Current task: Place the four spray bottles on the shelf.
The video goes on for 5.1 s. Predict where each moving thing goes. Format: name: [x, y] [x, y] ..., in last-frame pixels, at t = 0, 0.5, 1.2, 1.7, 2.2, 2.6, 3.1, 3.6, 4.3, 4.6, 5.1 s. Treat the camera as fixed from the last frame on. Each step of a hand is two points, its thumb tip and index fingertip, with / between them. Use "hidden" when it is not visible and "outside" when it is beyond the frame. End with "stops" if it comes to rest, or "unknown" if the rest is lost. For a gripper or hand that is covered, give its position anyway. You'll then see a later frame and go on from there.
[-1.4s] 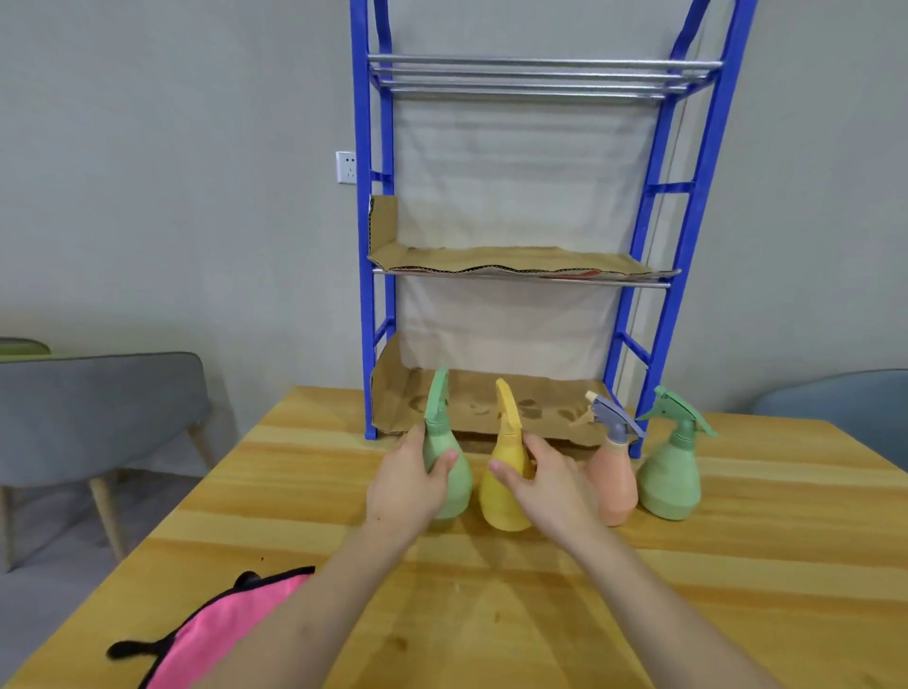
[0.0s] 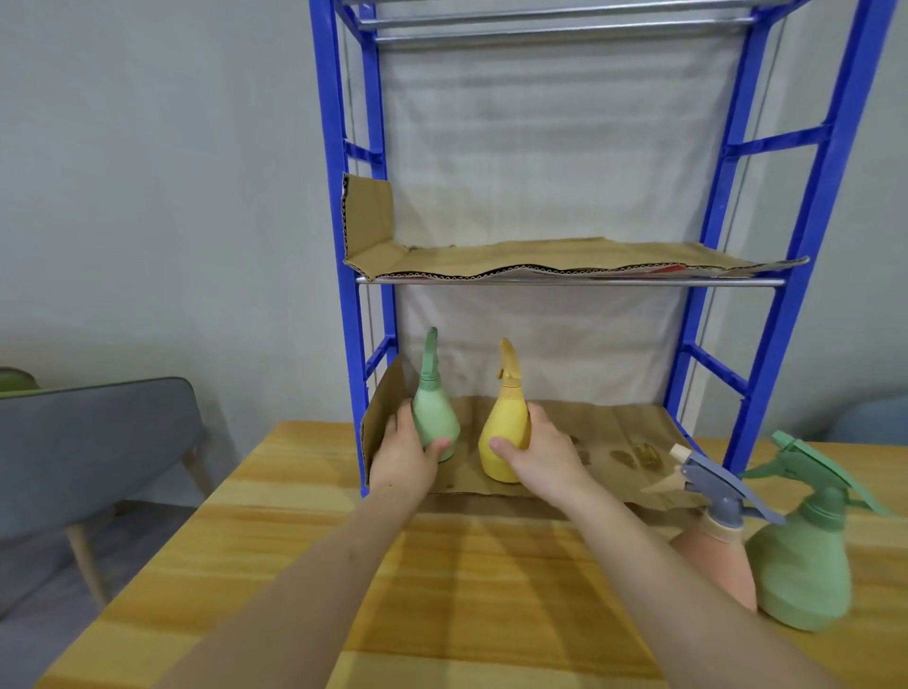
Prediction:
pink spray bottle with blue nozzle: [714, 548] [714, 548] [714, 548] [714, 548] [714, 548] [714, 548] [714, 548] [715, 559] [626, 567] [600, 565] [606, 533]
green spray bottle: [803, 554] [803, 554] [803, 554] [803, 554] [803, 554] [803, 554] [803, 554] [800, 556] [724, 591] [699, 593] [701, 556]
left hand: [445, 438]/[410, 399] [445, 434]/[403, 398] [443, 433]/[404, 395] [445, 434]/[406, 395] [447, 437]/[404, 397] [480, 488]/[456, 447] [688, 614]/[649, 559] [759, 599]/[687, 541] [644, 602]/[592, 528] [633, 618]/[565, 525] [646, 586]/[581, 504]
right hand: [494, 436]/[518, 405] [484, 429]/[513, 394] [481, 429]/[515, 396] [480, 427]/[512, 392] [491, 428]/[531, 396] [563, 503]/[556, 471] [826, 661]/[804, 638] [837, 563]/[848, 515] [727, 605]/[745, 540] [694, 612]/[719, 548] [690, 564]/[704, 522]

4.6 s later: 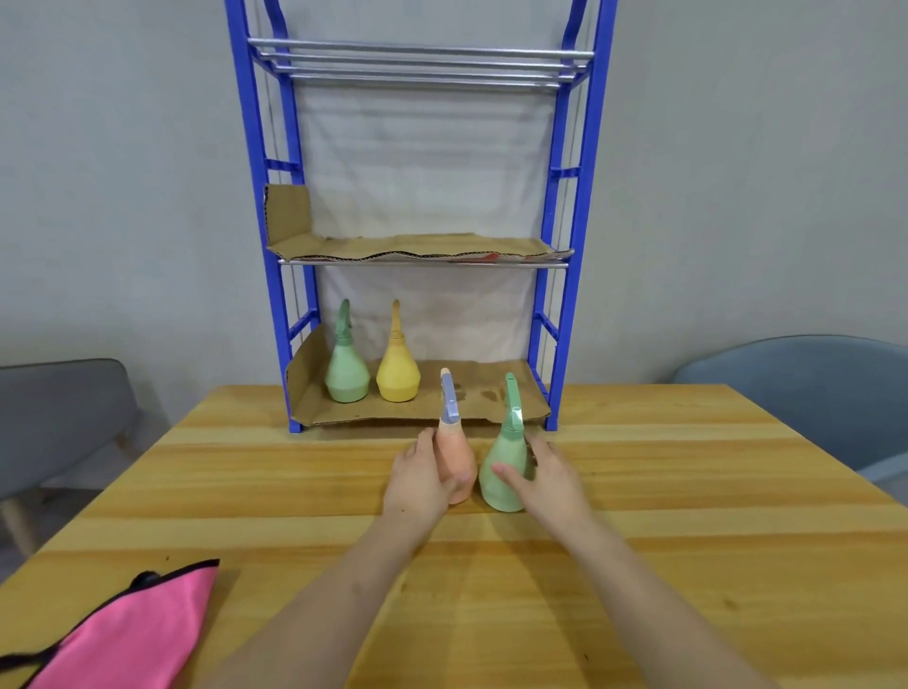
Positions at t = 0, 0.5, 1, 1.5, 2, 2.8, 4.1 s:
pink spray bottle with blue nozzle: [453, 453] [456, 431] [458, 366] stops
green spray bottle: [506, 459] [511, 438] [504, 371] [502, 371] stops
left hand: [466, 477]/[430, 429] [471, 454]/[439, 413] [472, 379]/[444, 353] [462, 384]/[439, 350] stops
right hand: [494, 463]/[520, 432] [498, 439]/[513, 417] [494, 365]/[510, 350] [490, 370]/[508, 353] stops

